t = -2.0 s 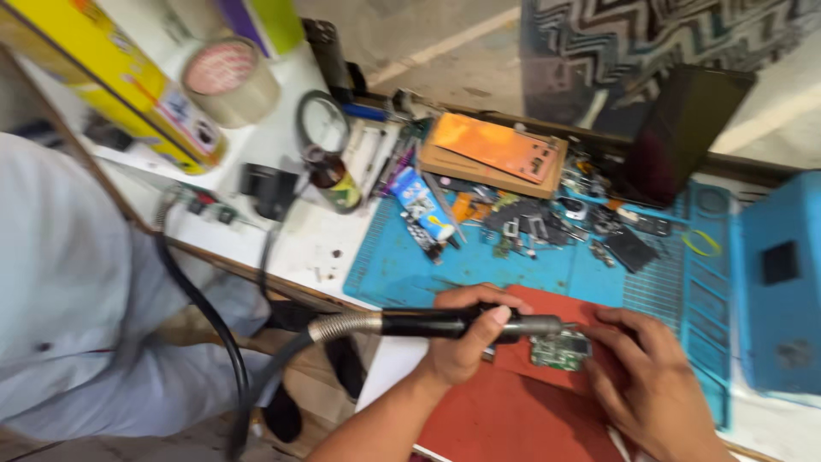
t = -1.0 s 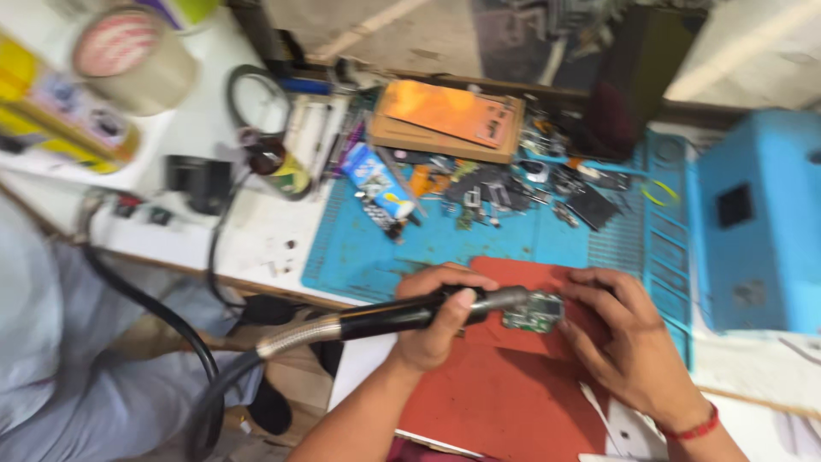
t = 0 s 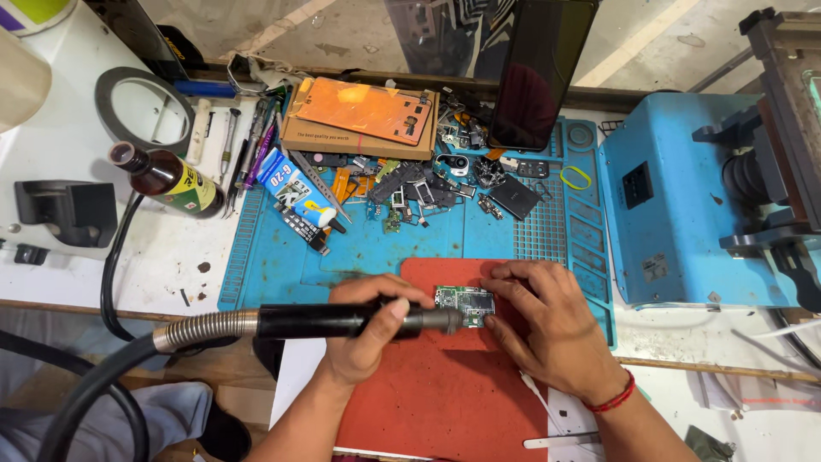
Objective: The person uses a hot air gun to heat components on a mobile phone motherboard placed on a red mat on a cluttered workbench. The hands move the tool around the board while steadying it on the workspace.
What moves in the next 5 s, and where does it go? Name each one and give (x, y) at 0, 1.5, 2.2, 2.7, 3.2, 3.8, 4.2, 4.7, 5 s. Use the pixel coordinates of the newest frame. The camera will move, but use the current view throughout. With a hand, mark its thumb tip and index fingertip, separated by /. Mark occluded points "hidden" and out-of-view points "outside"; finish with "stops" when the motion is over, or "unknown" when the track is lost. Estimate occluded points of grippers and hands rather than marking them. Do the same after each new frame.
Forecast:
left hand: (404, 307)/(422, 301) (400, 317)/(417, 306) (399, 303)/(414, 292) (394, 301)/(414, 291) (420, 314)/(435, 309) (400, 297)/(418, 292) (418, 325)/(432, 314) (412, 305)/(426, 296) (407, 300)/(417, 289)

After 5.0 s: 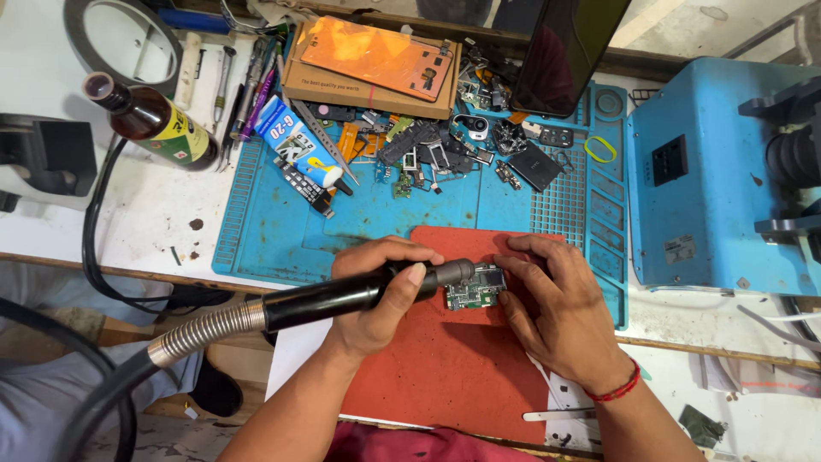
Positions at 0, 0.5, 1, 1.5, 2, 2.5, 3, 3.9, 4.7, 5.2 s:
black hot air gun with hose: (326, 299) (338, 301) (327, 303) (329, 302) (319, 295) (312, 296) (309, 292) (329, 291) (330, 295) (328, 298)
left hand: (417, 270)/(427, 258) (431, 282)/(440, 261) (424, 285)/(437, 265) (420, 277)/(431, 260) (408, 264)/(421, 253) (398, 266)/(418, 257) (399, 259)/(417, 252) (425, 281)/(434, 269) (421, 285)/(434, 276) (425, 295)/(436, 284)

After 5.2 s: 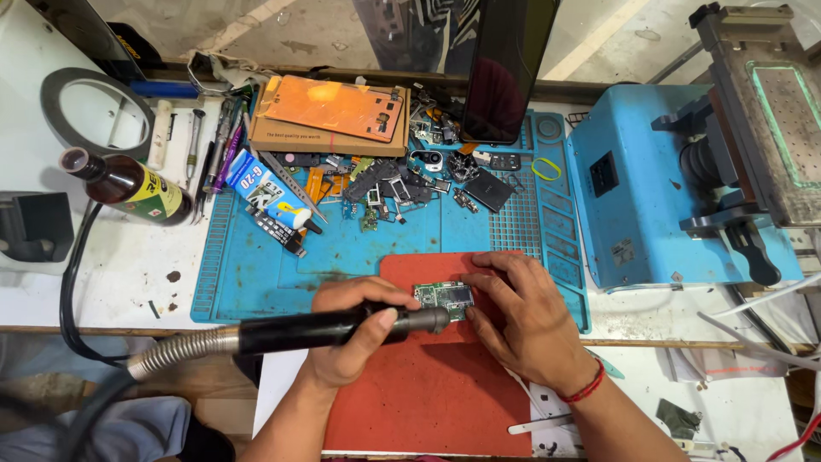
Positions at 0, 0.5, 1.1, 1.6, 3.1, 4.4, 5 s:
left hand: (393, 318)/(404, 307) (400, 319)/(408, 310) (371, 294)/(388, 289) (368, 290)/(389, 285) (386, 307)/(398, 297) stops
right hand: (472, 310)/(466, 274) (476, 312)/(471, 276) (496, 289)/(492, 279) (481, 311)/(469, 269) (473, 315)/(466, 272) (472, 312)/(464, 279) (474, 313)/(469, 280)

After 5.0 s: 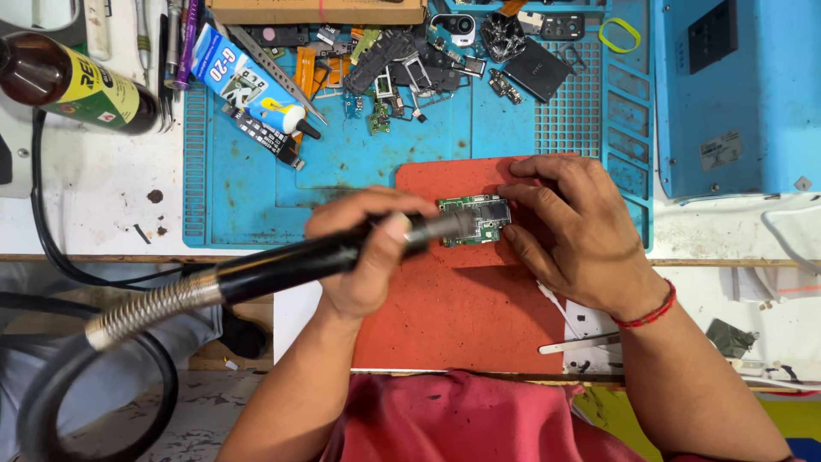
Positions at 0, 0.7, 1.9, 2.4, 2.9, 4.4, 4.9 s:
black hot air gun with hose: (290, 266) (293, 263) (274, 258) (267, 266) (271, 268) (282, 277) (274, 275)
left hand: (401, 222)/(417, 207) (414, 240)/(427, 223) (373, 201)/(394, 185) (378, 216)/(401, 199) (389, 233)/(411, 217) (410, 254)/(427, 227) (406, 252)/(423, 228)

